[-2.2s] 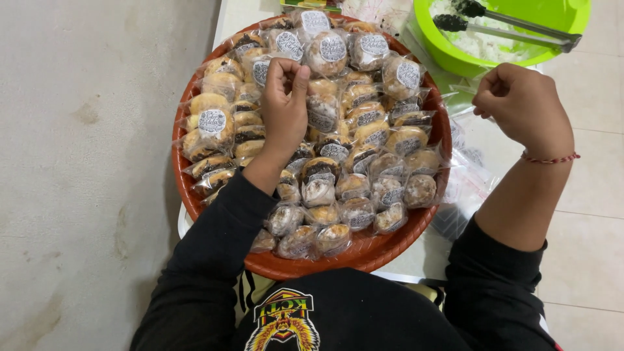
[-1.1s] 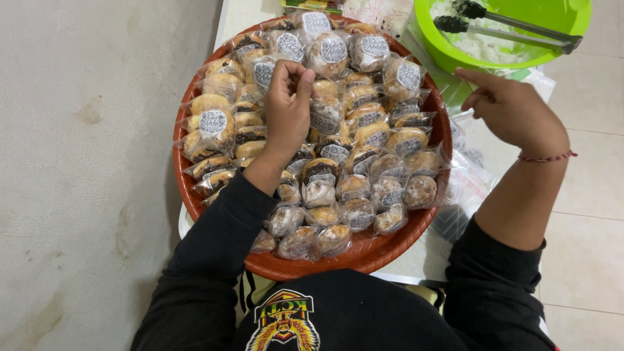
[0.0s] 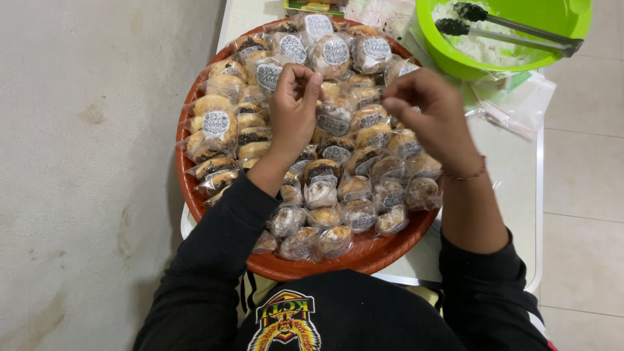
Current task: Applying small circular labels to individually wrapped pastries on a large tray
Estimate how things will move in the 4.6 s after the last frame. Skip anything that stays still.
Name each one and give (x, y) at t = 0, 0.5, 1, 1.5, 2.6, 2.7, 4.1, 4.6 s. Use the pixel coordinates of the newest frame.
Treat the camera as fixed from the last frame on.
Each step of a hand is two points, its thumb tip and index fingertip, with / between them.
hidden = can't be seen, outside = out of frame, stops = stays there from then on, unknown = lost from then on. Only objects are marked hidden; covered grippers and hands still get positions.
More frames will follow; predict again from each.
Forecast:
wrapped sugar-dusted pastry: (334, 116) (340, 120) (353, 104) (352, 106) (356, 108) (354, 108) (349, 116) (348, 120)
left hand: (319, 76)/(315, 85) (329, 82)/(327, 90) (337, 102)/(334, 83) (341, 98)/(338, 90) (351, 100)/(341, 99) (347, 95)/(338, 98) (333, 104)/(331, 113) (334, 112)/(329, 120)
right hand: (387, 101)/(389, 101) (355, 113)/(359, 113) (377, 91)/(379, 94) (374, 100)/(371, 88) (362, 105)/(369, 103) (365, 99)/(371, 103) (372, 103)/(376, 118) (369, 115)/(376, 123)

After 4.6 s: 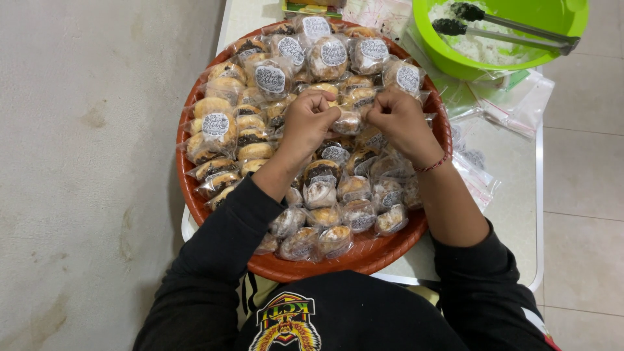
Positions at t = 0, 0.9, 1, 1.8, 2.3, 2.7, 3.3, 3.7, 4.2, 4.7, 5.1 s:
wrapped sugar-dusted pastry: (347, 121) (347, 125) (348, 123) (355, 99) (329, 74) (323, 84) (321, 87) (318, 87) (312, 91) stops
left hand: (333, 113)/(329, 120) (335, 118)/(345, 105) (331, 111)/(346, 103) (345, 112)/(337, 84) (316, 87)/(307, 60) (315, 89)/(305, 64) (316, 93)/(318, 74) (314, 87)/(316, 70) (328, 94)/(329, 92) (209, 70)/(196, 68) (257, 129)/(199, 93)
right hand: (368, 115)/(376, 123) (368, 118)/(355, 110) (369, 112)/(356, 104) (355, 109)/(366, 79) (372, 90)/(375, 86) (368, 95)/(369, 93) (367, 97)/(367, 94) (407, 86)/(403, 78) (422, 114)/(421, 107) (416, 137)/(419, 126) (421, 140)/(424, 131)

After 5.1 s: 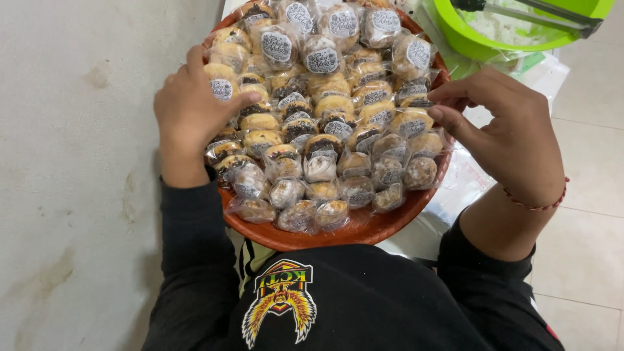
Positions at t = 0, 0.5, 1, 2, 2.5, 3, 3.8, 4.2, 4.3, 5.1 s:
wrapped golden pastry with label: (220, 86) (254, 66) (361, 78) (367, 91) (367, 91) (361, 89) (351, 81) (354, 82) (355, 86) (348, 95)
left hand: (260, 94)/(201, 51) (282, 86)/outside (373, 81)/(350, 25) (361, 78)/(360, 73) (361, 75)/(361, 71) (348, 63)/(346, 66) (335, 55)/(331, 61) (337, 57)/(335, 62) (339, 57)/(336, 63) (344, 60)/(339, 65)
right hand: (430, 111)/(434, 101) (405, 108)/(405, 101) (352, 92)/(380, 43) (369, 93)/(368, 66) (370, 92)/(369, 67) (376, 84)/(369, 62) (387, 82)/(393, 95) (382, 82)/(403, 39) (381, 81)/(393, 45) (364, 93)/(371, 93)

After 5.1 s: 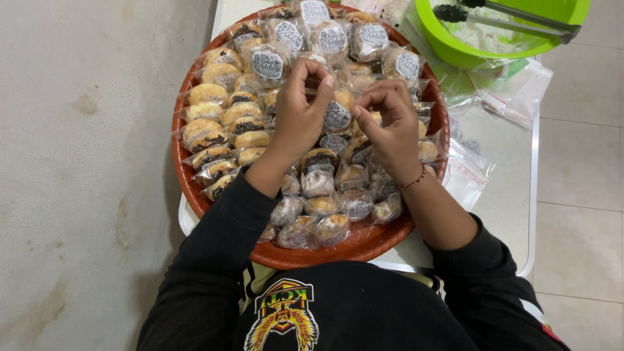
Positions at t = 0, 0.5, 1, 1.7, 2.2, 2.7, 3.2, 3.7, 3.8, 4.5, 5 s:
wrapped golden pastry with label: (337, 111) (351, 107) (348, 109) (346, 136) (342, 133) (342, 134) (342, 134) (339, 131) (337, 118) (324, 96) (323, 96)
clear adhesive backing strip: hidden hidden hidden hidden hidden hidden hidden (363, 99) (366, 93) (420, 52) (447, 75)
left hand: (331, 78)/(327, 83) (333, 81)/(330, 82) (340, 81)/(342, 76) (363, 118)/(358, 114) (359, 113)/(355, 110) (358, 115)/(352, 114) (358, 117)/(355, 116) (354, 106)/(351, 105) (344, 93)/(339, 97) (310, 67)/(308, 73) (310, 67)/(307, 72)
right hand: (353, 108)/(360, 108) (384, 95)/(385, 103) (382, 95)/(382, 103) (365, 92)/(357, 91) (360, 95)/(356, 94) (356, 101)/(357, 101) (358, 97)/(357, 100) (377, 92)/(373, 95) (389, 86)/(385, 90) (465, 57)/(465, 66) (466, 70)/(463, 75)

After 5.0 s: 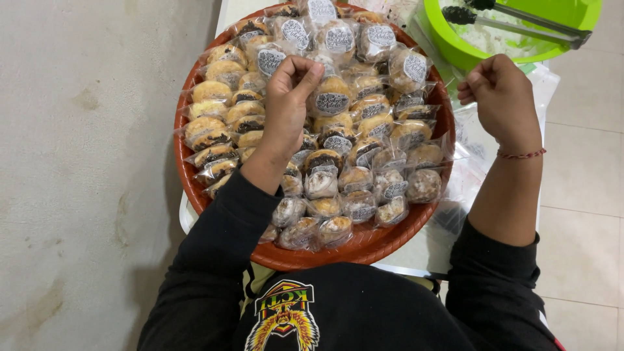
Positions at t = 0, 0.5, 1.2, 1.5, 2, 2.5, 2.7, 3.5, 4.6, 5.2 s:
clear adhesive backing strip: (456, 79) (461, 90) (457, 83) (455, 92) (445, 100) (444, 95) (443, 93) (441, 85) (457, 81) (484, 98)
right hand: (476, 74)/(473, 79) (492, 91)/(472, 93) (437, 92)/(451, 72) (472, 89)/(462, 88) (465, 93)/(452, 87) (463, 100)/(447, 87) (474, 99)/(454, 84) (460, 72)/(442, 85) (491, 87)/(463, 88) (524, 90)/(501, 98)

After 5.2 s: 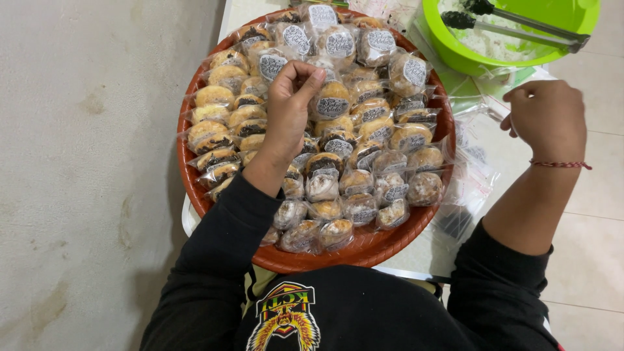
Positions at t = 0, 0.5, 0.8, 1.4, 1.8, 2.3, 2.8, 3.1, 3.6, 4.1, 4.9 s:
wrapped golden pastry with label: (331, 101) (337, 102) (346, 109) (358, 113) (362, 111) (358, 108) (359, 113) (362, 110) (358, 112) (358, 111) (359, 98)
left hand: (322, 73)/(317, 78) (325, 74)/(322, 77) (337, 79)/(333, 87) (348, 84)/(345, 87) (348, 90)/(353, 87) (347, 93)/(344, 87) (351, 92)/(346, 92) (358, 94)/(349, 88) (349, 90)/(339, 91) (342, 95)/(355, 99) (353, 108)/(356, 76)
right hand: (524, 94)/(501, 101) (413, 94)/(415, 92) (374, 109)/(376, 100) (383, 97)/(385, 101) (392, 96)/(391, 98) (391, 93)/(391, 88) (377, 102)/(381, 96) (387, 93)/(386, 93) (385, 96)/(401, 94) (385, 97)/(375, 94) (366, 112)/(375, 70)

